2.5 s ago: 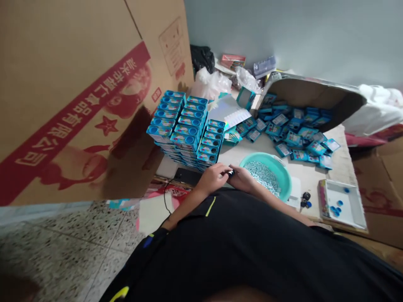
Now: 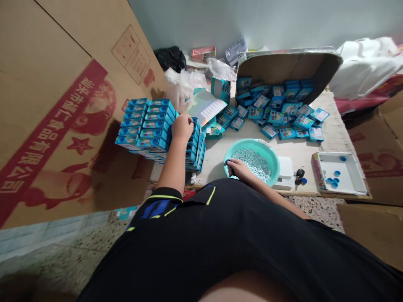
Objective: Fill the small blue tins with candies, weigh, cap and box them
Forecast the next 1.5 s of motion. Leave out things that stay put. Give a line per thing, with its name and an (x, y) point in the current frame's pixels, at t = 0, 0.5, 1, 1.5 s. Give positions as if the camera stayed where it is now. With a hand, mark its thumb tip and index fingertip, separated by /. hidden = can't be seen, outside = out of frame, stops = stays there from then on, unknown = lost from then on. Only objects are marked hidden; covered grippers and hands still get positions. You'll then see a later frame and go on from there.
small blue round cap: (191, 121) (216, 156) (255, 159) (304, 156)
small dark blue tin: (229, 167) (230, 167) (265, 167) (297, 190)
left hand: (192, 124)/(193, 123) (215, 156)/(216, 156) (256, 158)/(254, 157) (306, 156)/(303, 152)
right hand: (225, 163)/(226, 165) (227, 164)/(228, 167) (264, 161)/(263, 163) (301, 182)/(295, 187)

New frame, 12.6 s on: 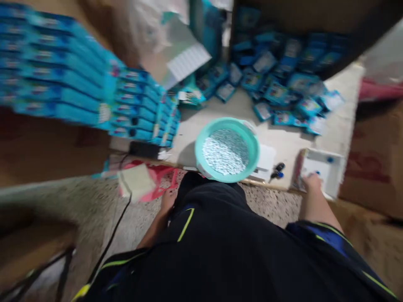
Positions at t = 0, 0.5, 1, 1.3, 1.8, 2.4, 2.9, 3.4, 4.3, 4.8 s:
small blue round cap: (317, 174) (318, 181) (307, 177) (178, 153) (125, 152) hidden hidden hidden hidden hidden

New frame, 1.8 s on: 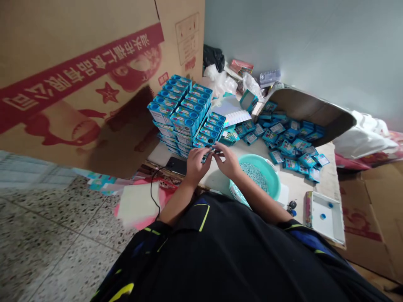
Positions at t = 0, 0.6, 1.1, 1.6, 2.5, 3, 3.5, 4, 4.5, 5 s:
left hand: (211, 154)/(210, 150) (213, 157)/(209, 149) (213, 149)/(207, 153) (216, 152)/(212, 151) (215, 140)/(216, 142) (215, 148)/(215, 141) (214, 147)/(212, 142) (213, 146)/(212, 142) (213, 147)/(208, 140) (211, 145)/(210, 139)
right hand: (214, 154)/(212, 142) (263, 177)/(274, 171) (253, 171)/(266, 161) (235, 156)/(238, 149) (249, 165)/(247, 166) (251, 183)/(247, 183) (246, 186)/(243, 183) (244, 186)/(241, 183) (276, 173)/(272, 171) (238, 139)/(237, 136)

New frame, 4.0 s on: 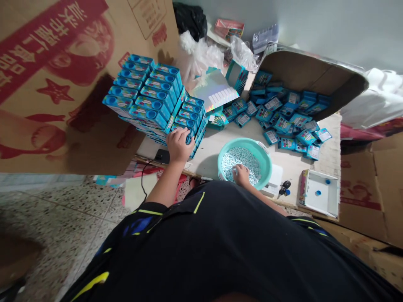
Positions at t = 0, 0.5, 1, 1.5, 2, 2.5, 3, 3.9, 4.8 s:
left hand: (192, 138)/(191, 133) (192, 139)/(186, 131) (190, 137)/(186, 131) (185, 136)/(184, 133) (185, 139)/(185, 134) (188, 142)/(183, 137) (190, 139)/(184, 132) (190, 143)/(185, 138) (189, 141)/(187, 136)
right hand: (234, 172)/(231, 169) (265, 158)/(262, 155) (225, 125)/(224, 121) (231, 65)/(233, 60) (227, 73)/(233, 68) (223, 123)/(222, 122) (213, 130)/(219, 119) (226, 129)/(229, 122) (221, 102)/(223, 107)

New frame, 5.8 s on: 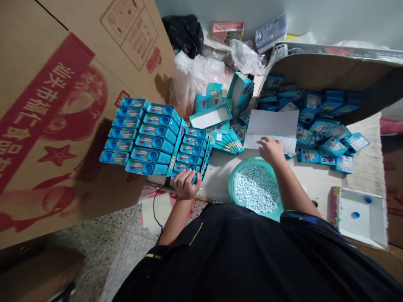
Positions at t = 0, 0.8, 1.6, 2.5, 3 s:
white glossy sticker sheet: (272, 131) (268, 143) stops
open teal display box with white interior: (211, 117) (209, 110) (205, 184) (185, 166) (188, 165)
small teal carton piece: hidden hidden hidden (250, 142) (238, 150)
left hand: (197, 174)/(192, 173) (199, 176)/(195, 175) (207, 196)/(173, 166) (195, 175)/(157, 177) (197, 174)/(164, 178)
right hand: (261, 145)/(256, 144) (213, 120)/(214, 123) (217, 191)/(214, 191) (249, 153)/(253, 158) (244, 159)/(242, 154)

